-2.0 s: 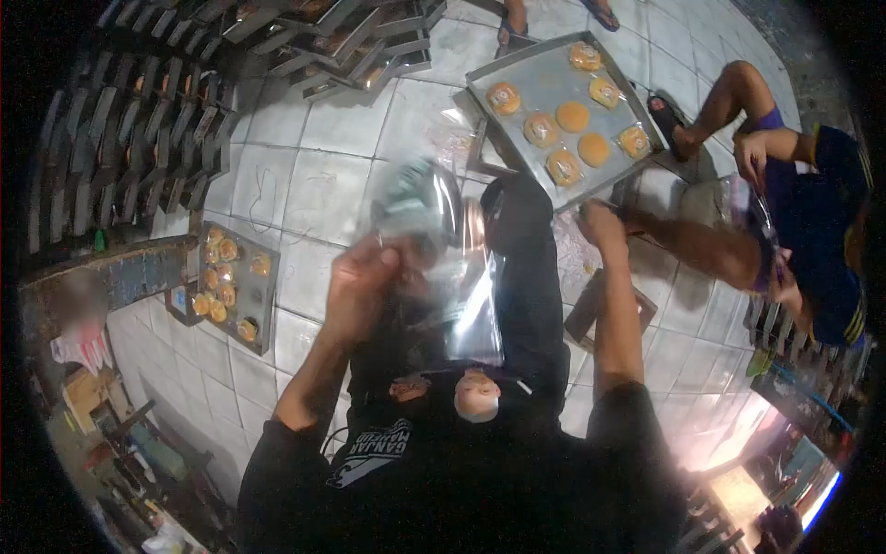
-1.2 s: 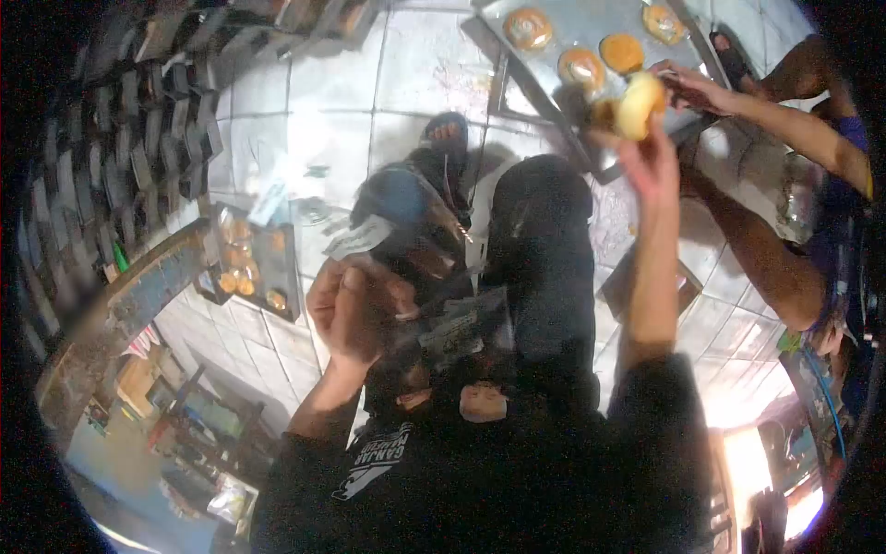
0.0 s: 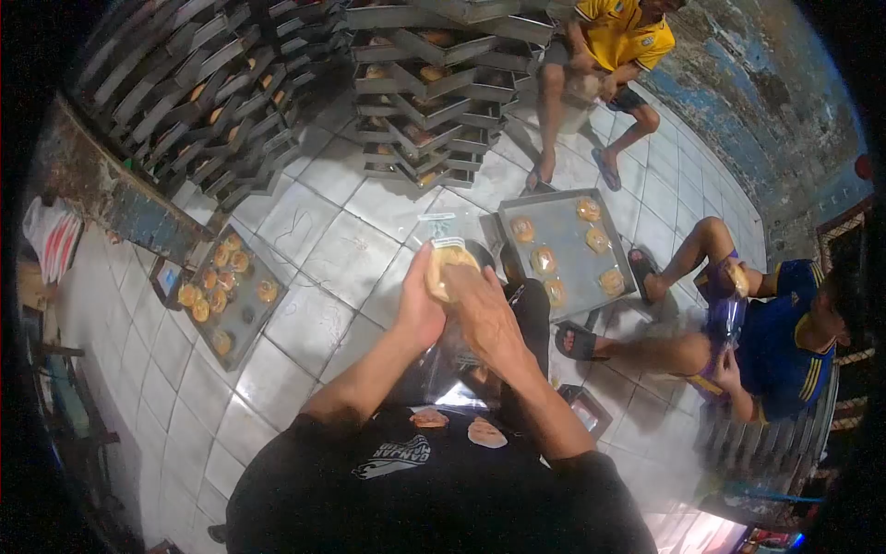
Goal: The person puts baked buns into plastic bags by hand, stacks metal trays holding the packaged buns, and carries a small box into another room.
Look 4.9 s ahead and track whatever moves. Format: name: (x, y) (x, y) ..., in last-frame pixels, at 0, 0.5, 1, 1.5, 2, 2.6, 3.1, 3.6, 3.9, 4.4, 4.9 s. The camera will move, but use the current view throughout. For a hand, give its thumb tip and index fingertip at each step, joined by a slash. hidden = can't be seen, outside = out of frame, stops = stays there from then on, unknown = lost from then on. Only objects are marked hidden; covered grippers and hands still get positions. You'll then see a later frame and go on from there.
round golden bun: (450, 273) (461, 231) (459, 279) (474, 315) (480, 343) (462, 295) (466, 299) (470, 322) (462, 281) (558, 292) (558, 292)
clear printed plastic bag: (446, 249) (463, 238) (461, 278) (475, 304) (481, 339) (464, 289) (467, 295) (470, 308) (462, 281) (558, 292) (558, 292)
stack of clear plastic bags: (457, 377) (457, 377) (457, 377) (457, 377) (457, 377) (457, 377) (457, 377) (457, 377) (457, 377) (457, 377) (468, 353)
left hand: (436, 253)/(461, 246) (431, 215)/(465, 216) (428, 237)/(466, 248) (450, 230)/(460, 248) (473, 359)/(492, 360) (442, 247)/(445, 258) (435, 246)/(440, 262) (425, 243)/(435, 258) (419, 266)/(427, 277) (476, 304)/(472, 269) (480, 324)/(477, 311)
right hand: (467, 303)/(459, 270) (474, 278)/(470, 257) (483, 276)/(492, 262) (497, 246)/(504, 258) (516, 262)/(506, 272) (494, 263)/(495, 263) (506, 257)/(495, 271) (501, 257)/(502, 269) (494, 290)/(487, 304) (576, 291)/(588, 285) (555, 323)/(553, 304)

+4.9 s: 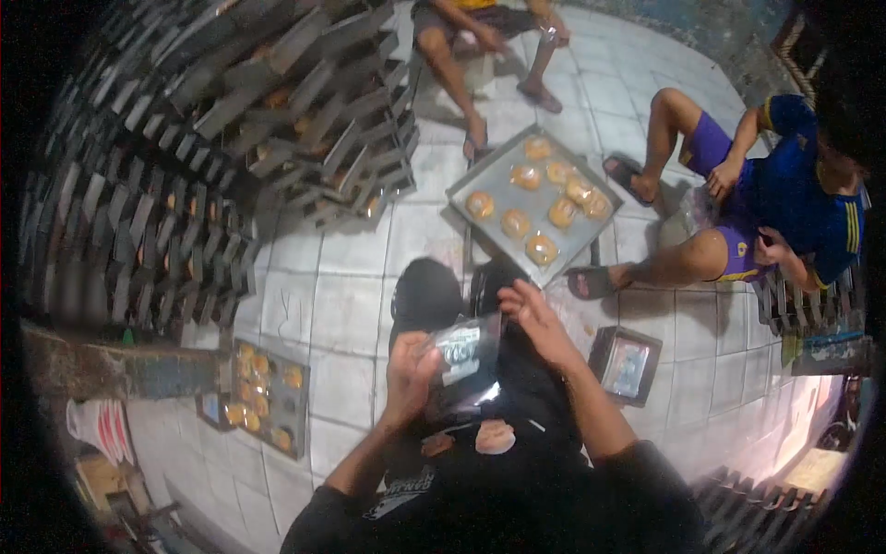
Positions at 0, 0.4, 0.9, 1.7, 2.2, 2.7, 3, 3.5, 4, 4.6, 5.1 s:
round golden bun: hidden hidden (503, 256) (520, 244) (510, 225) (431, 309) (401, 290) (399, 263) (379, 271) (386, 276) (394, 274)
clear printed plastic bag: hidden hidden (455, 356) (402, 289) (406, 260) (433, 257) (409, 263) (408, 263) (389, 268) (395, 283) (405, 278)
stack of clear plastic bags: (462, 366) (453, 380) stops
left hand: (435, 352)/(431, 338) (422, 377)/(425, 354) (431, 366)/(436, 366) (411, 268)/(410, 276) (391, 263)/(409, 268) (390, 297)/(419, 289) (381, 318)/(401, 302) (342, 279)/(386, 253) (330, 282)/(355, 261) (336, 290)/(358, 266) (344, 287)/(366, 266)
right hand: (519, 310)/(514, 286) (479, 345)/(483, 312) (531, 322)/(520, 318) (515, 241)/(527, 238) (510, 225)/(508, 212) (440, 337)/(421, 322) (413, 337)/(386, 312) (397, 348)/(395, 341) (412, 448)/(421, 437) (388, 348)/(403, 347) (396, 362)/(406, 359)

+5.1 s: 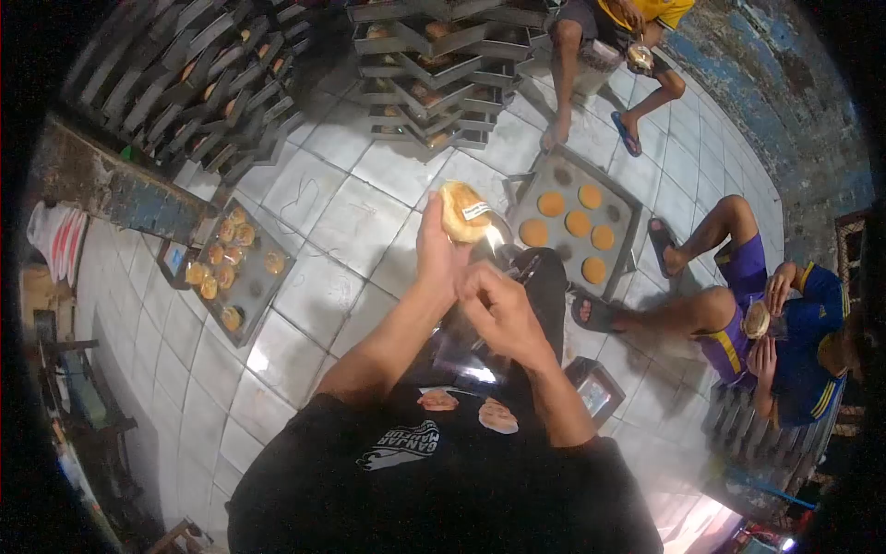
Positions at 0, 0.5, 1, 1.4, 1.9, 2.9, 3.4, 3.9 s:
round golden bun: (464, 212) (480, 257) (475, 276) (479, 280) (477, 237) (574, 255) stops
clear printed plastic bag: (469, 222) (480, 254) (478, 259) (478, 263) (477, 237) (574, 255) stops
clear printed plastic bag: hidden hidden hidden hidden hidden hidden (504, 311) (486, 205)
left hand: (431, 197)/(460, 190) (456, 221)/(488, 235) (455, 213)/(467, 227) (441, 209)/(454, 227) (430, 231)/(432, 239) (476, 313)/(485, 300) (477, 321)/(475, 326) (474, 209)/(472, 220)
right hand: (462, 298)/(475, 299) (506, 262)/(511, 250) (497, 244)/(500, 250) (515, 238)/(514, 255) (519, 255)/(519, 273) (536, 344)/(556, 304) (586, 305)/(578, 298) (544, 228)/(546, 231)

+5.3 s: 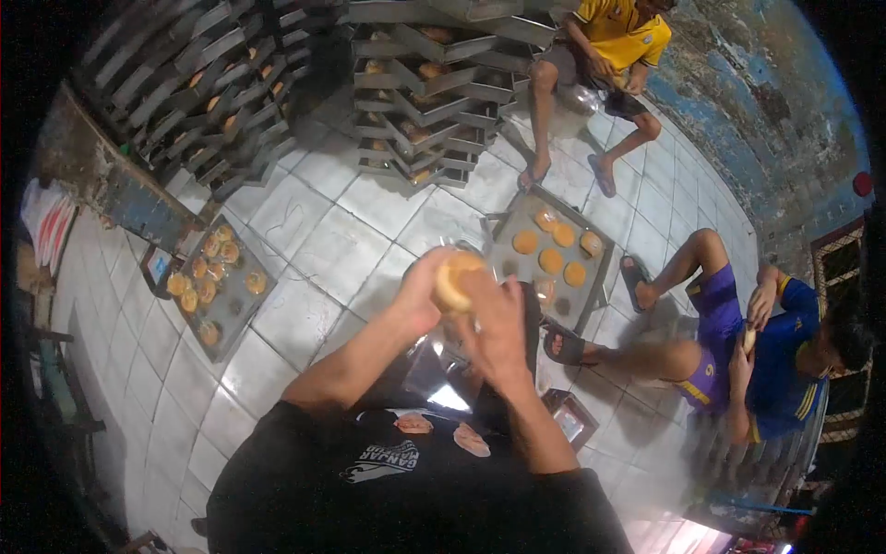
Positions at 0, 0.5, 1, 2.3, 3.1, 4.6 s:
round golden bun: (457, 281) (466, 241) (417, 231) (460, 301) (470, 303) (509, 270)
clear printed plastic bag: (451, 252) (471, 244) (416, 235) (461, 293) (469, 306) (509, 270)
left hand: (450, 248)/(470, 253) (459, 242)/(472, 236) (381, 217)/(420, 208) (429, 238)/(442, 253) (440, 277)/(447, 281) (448, 247)/(443, 250)
right hand: (470, 314)/(475, 282) (472, 281)/(469, 252) (446, 358)/(446, 349) (503, 255)/(499, 275) (490, 305)/(493, 290) (532, 242)/(534, 247)

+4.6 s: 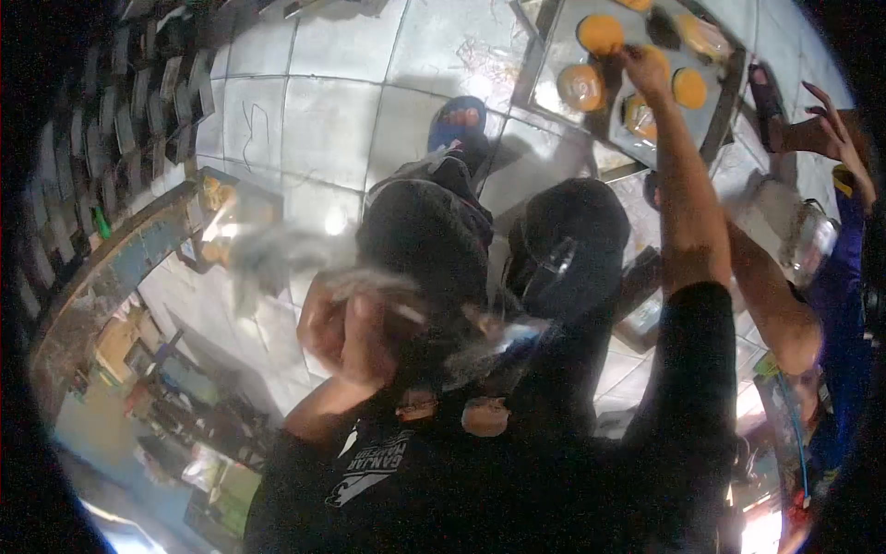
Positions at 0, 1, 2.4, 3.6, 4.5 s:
round golden bun: (599, 35) (563, 406) (349, 172) (477, 193) (557, 123)
clear printed plastic bag: (298, 263) (427, 98) (402, 90) (494, 128) (560, 110)
left hand: (365, 297)/(368, 279) (329, 327)/(350, 299) (219, 338)/(254, 317) (301, 440)/(341, 432) (335, 396)/(328, 347)
right hand: (615, 45)/(619, 51) (525, 507)/(578, 477) outside (432, 460)/(438, 431) (533, 401)/(535, 371)

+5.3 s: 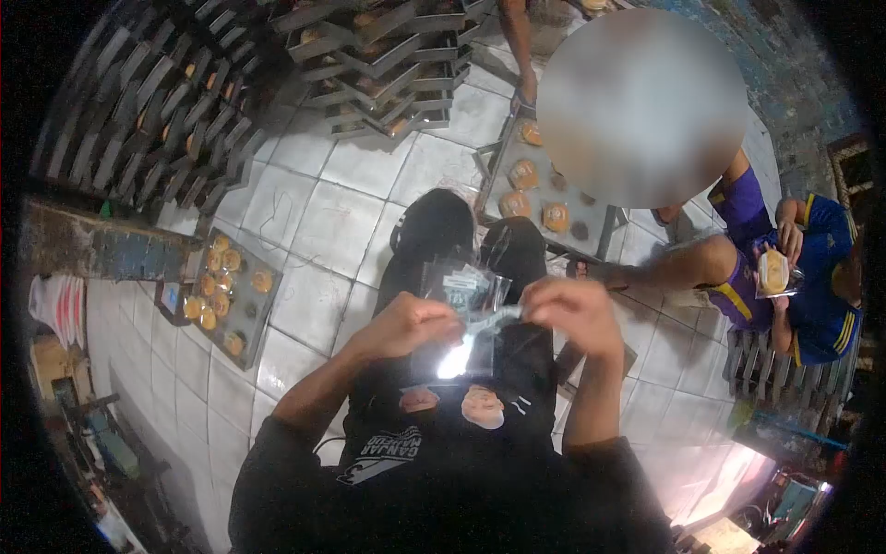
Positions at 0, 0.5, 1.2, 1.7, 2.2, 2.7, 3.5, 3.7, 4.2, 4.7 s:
round golden bun: hidden hidden hidden (561, 201) (478, 256) (404, 226) (389, 205) (374, 199) (429, 250) (421, 241)
clear printed plastic bag: (487, 319) (451, 186) (414, 186) (446, 171) (447, 198) (400, 214) (383, 215) (375, 203) (420, 239) (420, 241)
left hand: (452, 324)/(455, 319) (441, 210)/(443, 221) (425, 203)/(418, 207) (426, 189)/(435, 202) (447, 206)/(466, 212) (393, 217)/(412, 197) (339, 205)/(382, 182) (332, 194)/(369, 174) (399, 210)/(414, 209) (382, 246)/(392, 252)
right hand: (536, 312)/(532, 305) (554, 268)/(542, 275) (536, 225)/(550, 232) (571, 203)/(569, 194) (495, 276)/(496, 264) (429, 263)/(413, 227) (401, 299)/(408, 291) (430, 401)/(455, 376) (451, 220)/(455, 222) (451, 260)/(459, 282)

